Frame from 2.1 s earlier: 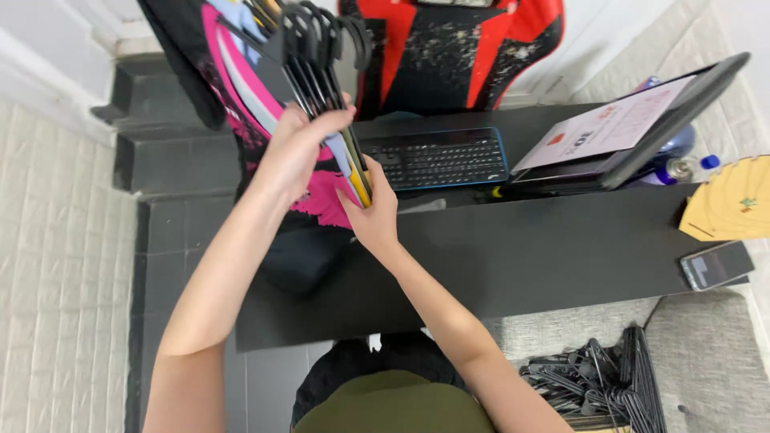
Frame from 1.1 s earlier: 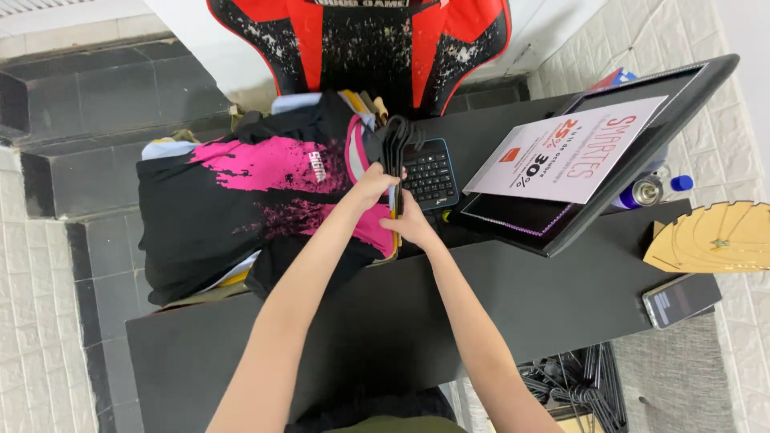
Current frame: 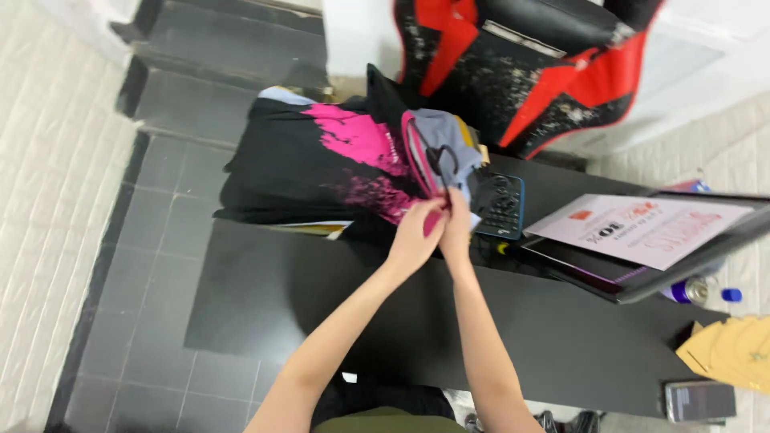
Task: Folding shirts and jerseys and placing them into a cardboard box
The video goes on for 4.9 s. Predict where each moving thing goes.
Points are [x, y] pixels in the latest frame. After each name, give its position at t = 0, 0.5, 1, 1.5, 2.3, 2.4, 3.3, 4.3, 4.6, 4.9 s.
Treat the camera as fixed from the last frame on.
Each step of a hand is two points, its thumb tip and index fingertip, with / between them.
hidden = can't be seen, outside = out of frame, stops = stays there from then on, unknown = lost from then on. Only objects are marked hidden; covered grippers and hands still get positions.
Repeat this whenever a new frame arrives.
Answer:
black and pink jersey: [327, 166] [185, 231] outside outside outside outside outside outside outside outside
black plastic hanger: [431, 162] [177, 186] outside outside outside outside [229, 379] outside [641, 393] [637, 369]
left hand: [443, 221]/[443, 206] [209, 363]/[214, 356] outside outside outside outside outside outside outside outside
right hand: [447, 208]/[445, 185] [218, 203]/[211, 205] outside outside outside outside [257, 409]/[257, 369] outside [618, 400]/[626, 370] [610, 385]/[622, 358]

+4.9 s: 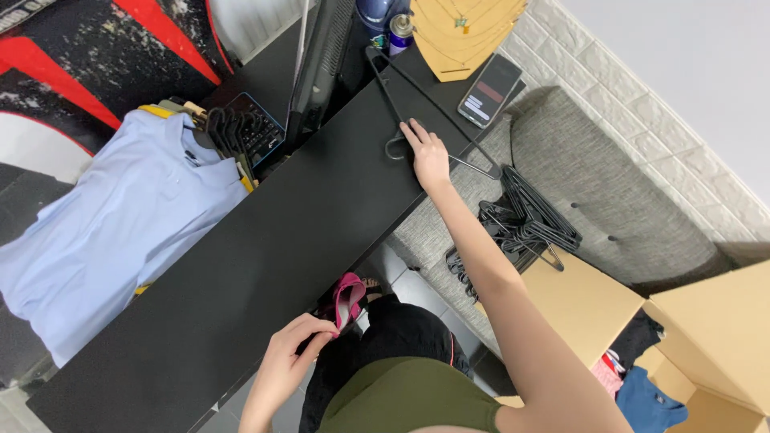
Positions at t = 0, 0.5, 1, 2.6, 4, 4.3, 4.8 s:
black and pink jersey: [342, 310] [347, 325] [288, 373] [51, 418] [192, 314] [191, 312] [192, 320]
left hand: [329, 332]/[338, 339] [332, 339]/[341, 343] [226, 365]/[234, 361] unknown
right hand: [424, 148]/[403, 123] [364, 232]/[356, 215] [387, 338]/[384, 315] outside [308, 258]/[318, 227] [310, 238]/[318, 203] [352, 215]/[354, 205]

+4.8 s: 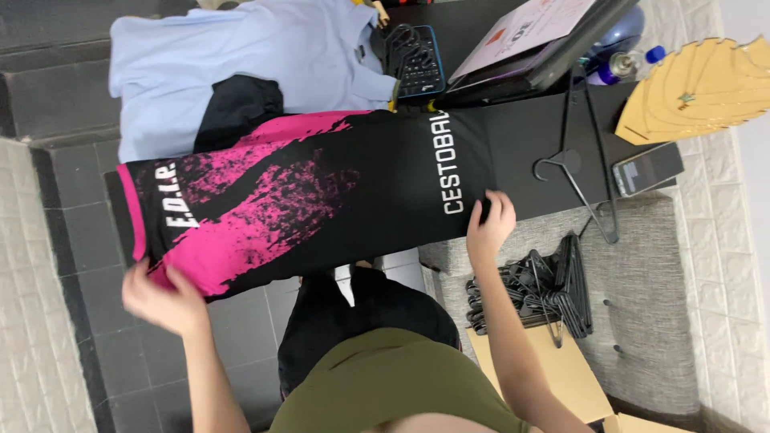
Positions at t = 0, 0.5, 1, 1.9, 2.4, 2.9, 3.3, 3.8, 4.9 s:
black and pink jersey: [301, 198] [307, 206] [312, 219] [314, 244] [306, 238] [320, 198] [318, 191] [318, 192] [301, 194]
left hand: [166, 265]/[148, 261] [155, 307]/[165, 310] [216, 315]/[216, 306] [231, 399]/[228, 385] [127, 302]/[129, 298] [145, 192]/[153, 187] [178, 278]/[148, 282] [139, 289]/[143, 297] [158, 287]/[150, 298]
right hand: [481, 199]/[487, 192] [477, 229]/[492, 229] [477, 266]/[483, 260] [500, 287]/[510, 287] [517, 229]/[529, 217] [491, 163]/[499, 155] [475, 221]/[495, 211] [511, 210]/[514, 210] [245, 182]/[254, 159]

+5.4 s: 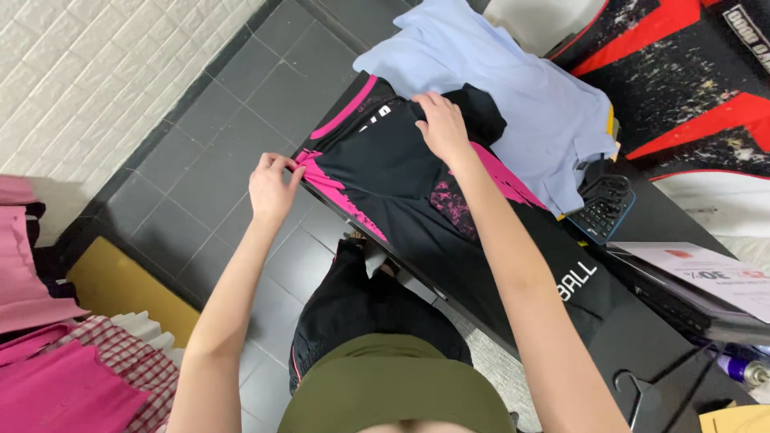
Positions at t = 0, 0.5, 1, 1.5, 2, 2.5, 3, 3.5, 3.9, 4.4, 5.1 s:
black and pink jersey: [451, 198] [443, 201] [456, 206] [458, 208] [461, 212] [470, 206] [460, 204] [462, 205] [481, 199] [464, 216] [459, 226]
left hand: [304, 167]/[293, 171] [302, 165]/[290, 169] [300, 164]/[293, 161] [328, 188]/[337, 184] [325, 192]/[327, 186] [507, 157]/[509, 151] [509, 166]/[499, 155] [450, 93]/[453, 82] [469, 46]/[460, 36] [346, 129]/[378, 117] [344, 214]/[350, 199]
right hand: [418, 123]/[415, 99] [415, 128]/[414, 124] [405, 244]/[401, 238] [514, 345]/[523, 330] [539, 363]/[541, 355] [543, 193]/[546, 189] [516, 175]/[516, 181] [580, 215]/[585, 203] [619, 242]/[631, 235] [599, 324]/[609, 312] [581, 341]/[582, 330]

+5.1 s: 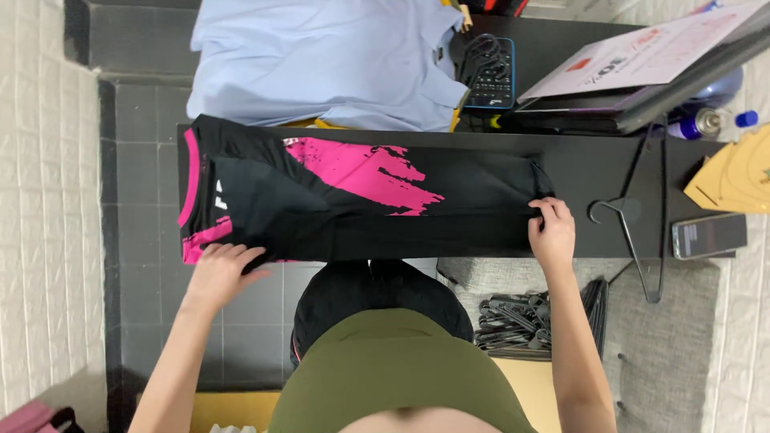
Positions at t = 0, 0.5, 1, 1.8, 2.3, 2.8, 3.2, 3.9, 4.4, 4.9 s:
black and pink jersey: [367, 198] [373, 200] [365, 207] [359, 195] [357, 201] [346, 190] [361, 191] [365, 197] [363, 197] [389, 198]
left hand: [263, 263]/[257, 248] [222, 118]/[208, 130] [190, 134]/[190, 148] [225, 217]/[215, 223] [259, 269]/[260, 274] [244, 225]/[243, 232] [332, 147]/[317, 135] [255, 145]/[240, 130] [364, 198]/[361, 156] [407, 195]/[402, 153]
right hand: [540, 214]/[534, 205] [533, 155]/[547, 155] [538, 157]/[543, 157] [409, 202]/[404, 199] [286, 263]/[255, 248] [295, 241]/[294, 222] [340, 181]/[344, 166] [357, 205]/[373, 171] [523, 191]/[567, 201] [555, 185]/[570, 183]

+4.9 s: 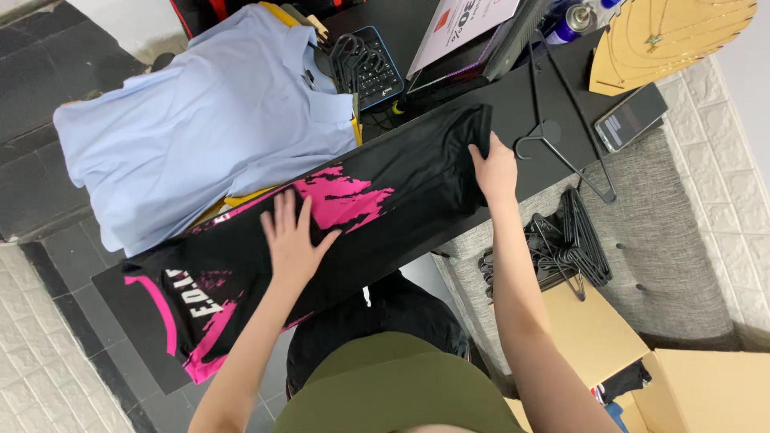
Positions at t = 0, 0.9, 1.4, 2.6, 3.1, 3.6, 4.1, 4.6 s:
black and pink jersey: [325, 241] [278, 262] [226, 285] [337, 231] [350, 223] [367, 225] [382, 276] outside
left hand: [338, 231]/[312, 197] [289, 214]/[275, 191] [216, 345]/[174, 377] [396, 266]/[387, 242] [337, 226]/[320, 192] [321, 229]/[295, 215] [369, 282]/[357, 255] [459, 428]/[457, 401]
right hand: [469, 148]/[482, 139] [322, 299]/[306, 265] [195, 247]/[158, 248] [346, 135]/[345, 146] [380, 246]/[357, 238] [406, 231]/[436, 209] [405, 295]/[418, 272] outside

